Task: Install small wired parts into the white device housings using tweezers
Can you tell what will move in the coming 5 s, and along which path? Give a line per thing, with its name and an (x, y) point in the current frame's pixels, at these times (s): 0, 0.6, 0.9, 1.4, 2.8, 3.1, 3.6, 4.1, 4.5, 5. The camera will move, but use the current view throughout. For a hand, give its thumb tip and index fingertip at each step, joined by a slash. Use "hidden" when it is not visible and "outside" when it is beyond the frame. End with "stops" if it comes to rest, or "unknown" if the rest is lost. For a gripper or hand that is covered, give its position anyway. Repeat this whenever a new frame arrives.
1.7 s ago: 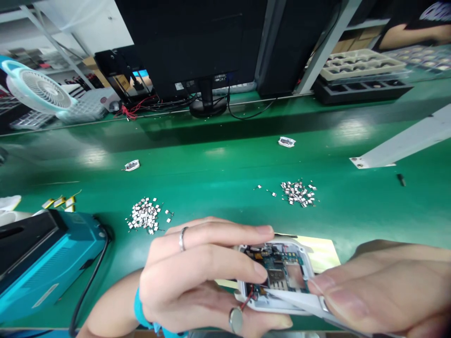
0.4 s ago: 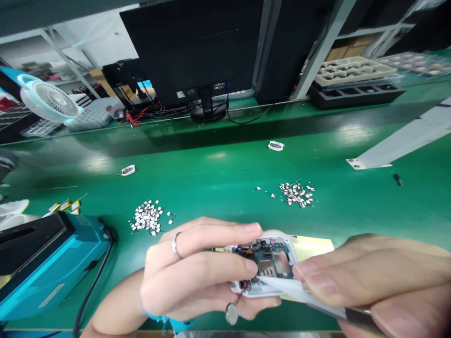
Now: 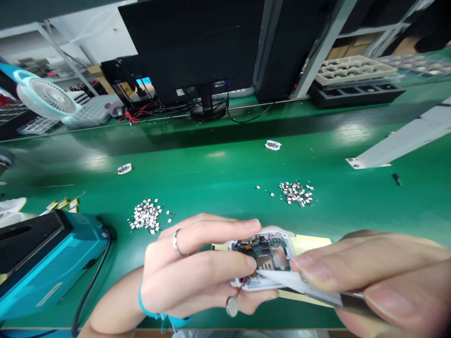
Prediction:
white device housing: (262, 260) (198, 162) (193, 168) (182, 173) stops
white device housing: (273, 145) (273, 145) (273, 145) (268, 145) (247, 207) (243, 206) (247, 202) (247, 205) (249, 207) (252, 210)
small wired part: (257, 187) (257, 187) (257, 187) (257, 187) (225, 202) hidden hidden hidden hidden hidden
left hand: (258, 286)/(249, 261) (202, 167)/(198, 165) (198, 166)/(195, 162) (268, 147)/(266, 140) (224, 204)/(227, 202) (238, 218)/(246, 213) (240, 209)/(244, 207) (243, 212)/(247, 212) stops

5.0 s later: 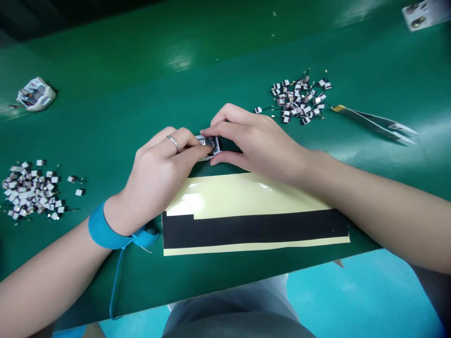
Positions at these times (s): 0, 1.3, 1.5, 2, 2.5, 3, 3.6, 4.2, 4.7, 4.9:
white device housing: (207, 147) (208, 147) (209, 148) (208, 147) (205, 147) (205, 148) (206, 147) (204, 148) (199, 153) (199, 164)
small black pick tool: hidden hidden hidden (269, 110) (247, 125) (225, 138) (219, 145) (218, 146) (230, 111) (244, 108)
left hand: (202, 151)/(212, 151) (208, 154)/(212, 150) (208, 154)/(212, 150) (208, 153)/(212, 152) (202, 156)/(209, 151) (198, 155)/(205, 152) (197, 155)/(204, 154) (198, 154)/(201, 158) (207, 167)/(204, 136) (203, 174)/(198, 106)
right hand: (212, 161)/(202, 137) (213, 161)/(203, 138) (212, 162)/(204, 136) (252, 116)/(233, 115) (242, 163)/(247, 153) (218, 149)/(224, 147) (215, 153)/(221, 155) (211, 152)/(222, 159) (217, 122)/(241, 124) (233, 115)/(240, 120)

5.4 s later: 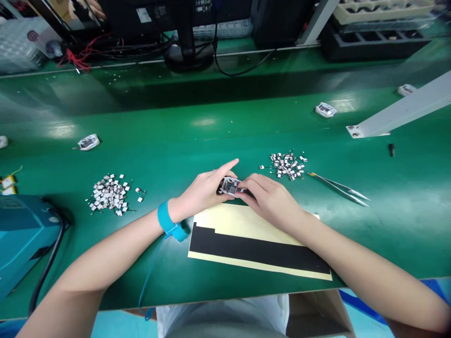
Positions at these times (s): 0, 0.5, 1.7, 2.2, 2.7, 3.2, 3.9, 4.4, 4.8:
white device housing: (230, 186) (235, 190) (239, 195) (235, 191) (236, 196) (198, 156) (188, 157) stops
white device housing: (325, 110) (325, 110) (325, 110) (325, 110) (325, 110) (302, 111) (294, 114) (259, 177) (243, 184)
small wired part: (261, 167) (261, 167) (261, 167) (261, 167) (261, 167) (261, 167) (267, 165) (232, 171) hidden
left hand: (234, 196)/(241, 161) (239, 200)/(240, 166) (246, 208)/(238, 174) (244, 206)/(235, 174) (242, 209)/(238, 178) (206, 167)/(197, 146) (260, 169)/(262, 170) (230, 171)/(230, 173) (234, 199)/(235, 198)
right hand: (239, 192)/(241, 191) (245, 187)/(242, 187) (242, 186)/(238, 188) (241, 189)/(240, 189) (240, 190)/(245, 196) (303, 115)/(287, 106) (302, 114)/(282, 112) (263, 181)/(264, 170) (249, 183)/(242, 186)

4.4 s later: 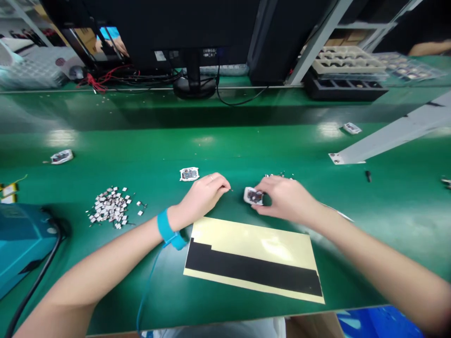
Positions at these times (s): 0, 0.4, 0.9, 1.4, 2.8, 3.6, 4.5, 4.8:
white device housing: (254, 196) (239, 203) (241, 204) (250, 203) (260, 214) (254, 213) (246, 212) (245, 212)
small black pick tool: hidden hidden hidden hidden hidden (266, 196) (256, 206) (257, 207)
left hand: (228, 189)/(228, 191) (231, 216)/(232, 215) (237, 209)/(239, 210) (241, 206)/(242, 208) stops
right hand: (257, 200)/(258, 190) (245, 202)/(239, 204) (252, 209)/(248, 193) (243, 213)/(240, 197) (243, 214)/(241, 200) (264, 196)/(255, 196) (255, 207)/(253, 210) (255, 206)/(250, 210)

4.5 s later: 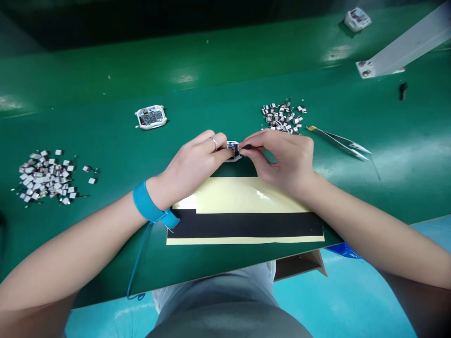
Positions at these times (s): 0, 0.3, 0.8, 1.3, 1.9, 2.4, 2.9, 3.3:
white device housing: (231, 151) (231, 152) (228, 152) (218, 144) (229, 155) (228, 149) (223, 148) (227, 153)
small black pick tool: (248, 146) (250, 148) (250, 135) hidden hidden hidden hidden hidden
left hand: (230, 155)/(230, 155) (229, 155)/(230, 156) (230, 156)/(228, 153) (218, 153)/(223, 98) (230, 167)/(234, 104) (233, 166)/(228, 111) (233, 165)/(223, 115) (237, 170)/(227, 120)
right hand: (247, 148)/(243, 153) (246, 148)/(240, 154) (254, 134)/(251, 136) (227, 143)/(224, 136) (234, 139)/(241, 149) (237, 138)/(227, 142) (232, 146)/(230, 145) (233, 142)/(234, 143)

